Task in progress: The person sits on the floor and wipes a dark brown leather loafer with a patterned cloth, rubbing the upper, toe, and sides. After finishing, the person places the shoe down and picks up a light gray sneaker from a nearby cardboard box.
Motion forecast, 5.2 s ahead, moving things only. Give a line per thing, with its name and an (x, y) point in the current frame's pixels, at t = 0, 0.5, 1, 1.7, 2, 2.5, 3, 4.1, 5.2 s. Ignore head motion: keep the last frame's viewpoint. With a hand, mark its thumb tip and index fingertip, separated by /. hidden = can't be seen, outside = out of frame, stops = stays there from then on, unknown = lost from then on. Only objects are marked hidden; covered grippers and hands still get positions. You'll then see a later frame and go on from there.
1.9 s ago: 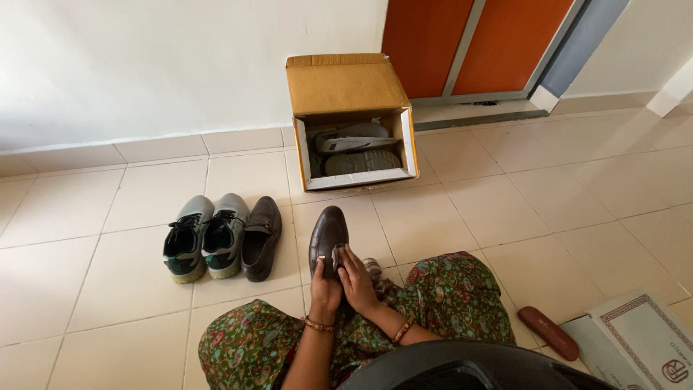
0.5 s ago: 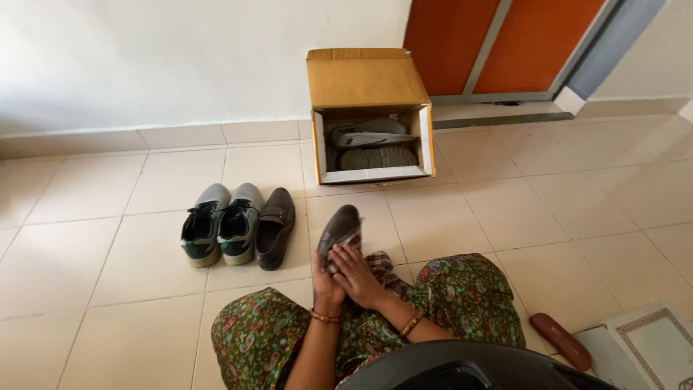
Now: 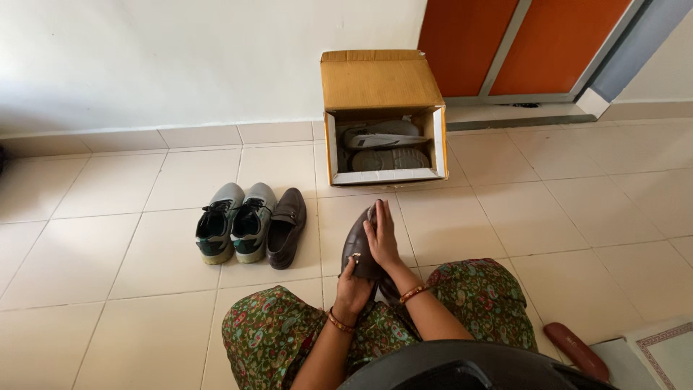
dark brown leather loafer: (361, 251) (344, 245) (322, 244) (325, 245) (325, 245) (325, 245) (319, 243) (291, 209) (280, 221)
dark brown leather loafer: (286, 227) (286, 227) (286, 227) (288, 222) (314, 212) (355, 250) (349, 257) (324, 220) (310, 221)
plaid cloth: (388, 276) (387, 276) (374, 278) (374, 277) (376, 276) (391, 275) (389, 275) (374, 277) (376, 273)
left hand: (350, 257)/(365, 247) (324, 249)/(340, 238) (309, 225)/(312, 232) (292, 234)/(289, 227) (319, 238)/(317, 229) (361, 274)/(353, 268) (344, 264)/(324, 241) (307, 219)/(299, 211) (293, 212)/(288, 214)
right hand: (366, 223)/(379, 201) (355, 279)/(362, 278) (374, 277)/(375, 270) (370, 279)/(372, 275) (370, 281)/(371, 281) (372, 284)/(376, 277) (369, 287)/(374, 289) (362, 287)/(369, 287) (366, 287)/(368, 284)

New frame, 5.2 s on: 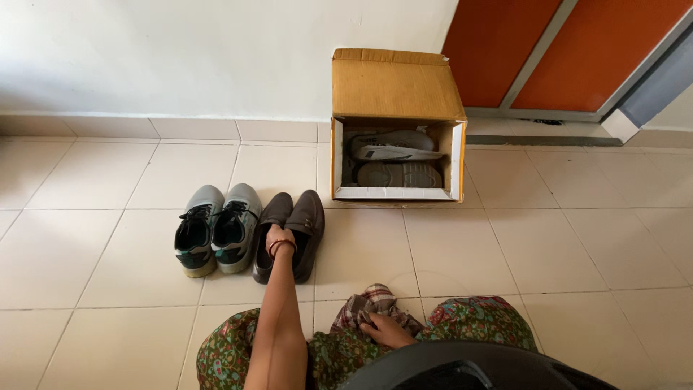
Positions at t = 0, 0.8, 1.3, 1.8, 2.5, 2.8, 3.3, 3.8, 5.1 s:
plaid cloth: (370, 309) (377, 310) (415, 298) (418, 297) (426, 301) (440, 305) (430, 307) (429, 309) (424, 312)
light gray sneaker: (396, 153) (396, 153) (396, 153) (411, 153) (363, 282) (360, 286) (354, 289) (355, 288) (359, 279)
left hand: (285, 229)/(279, 229) (344, 228)/(342, 220) (394, 173)/(388, 147) (397, 158)/(403, 150) (361, 311)/(359, 304) (350, 304)/(350, 297) (351, 303)/(349, 297) (359, 308)/(349, 303) (355, 264)/(351, 273)
right hand: (358, 325)/(360, 319) (393, 282)/(392, 276) (458, 260)/(449, 258) (438, 259)/(428, 263) (466, 265)/(455, 260) (492, 277)/(478, 270) (485, 278)/(474, 280) (478, 276)/(475, 289) (456, 280)/(446, 278)

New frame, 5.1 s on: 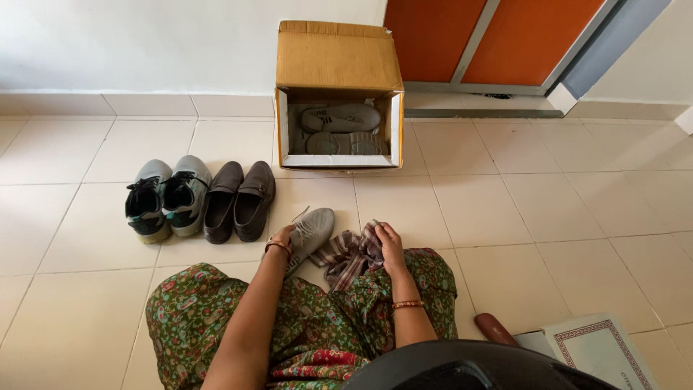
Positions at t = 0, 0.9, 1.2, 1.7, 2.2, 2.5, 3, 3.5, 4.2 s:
plaid cloth: (350, 255) (346, 259) (349, 260) (358, 248) (350, 243) (348, 240) (350, 257) (316, 255) (346, 253)
light gray sneaker: (304, 238) (282, 254) (296, 259) (302, 264) (297, 239) (282, 240) (276, 243) stops
left hand: (295, 221)/(294, 231) (283, 250)/(275, 245) (290, 249)/(279, 245) (297, 255)/(290, 253) (273, 238)/(285, 236) (271, 238)/(279, 233) (259, 234)/(269, 231) (254, 235)/(261, 231) (250, 234)/(270, 232)
right hand: (377, 226)/(370, 225) (358, 255)/(368, 251) (365, 239)/(364, 238) (380, 206)/(381, 208) (395, 214)/(366, 213) (370, 202)/(359, 211) (366, 243)/(372, 247) (337, 225)/(328, 231) (370, 216)/(373, 219)

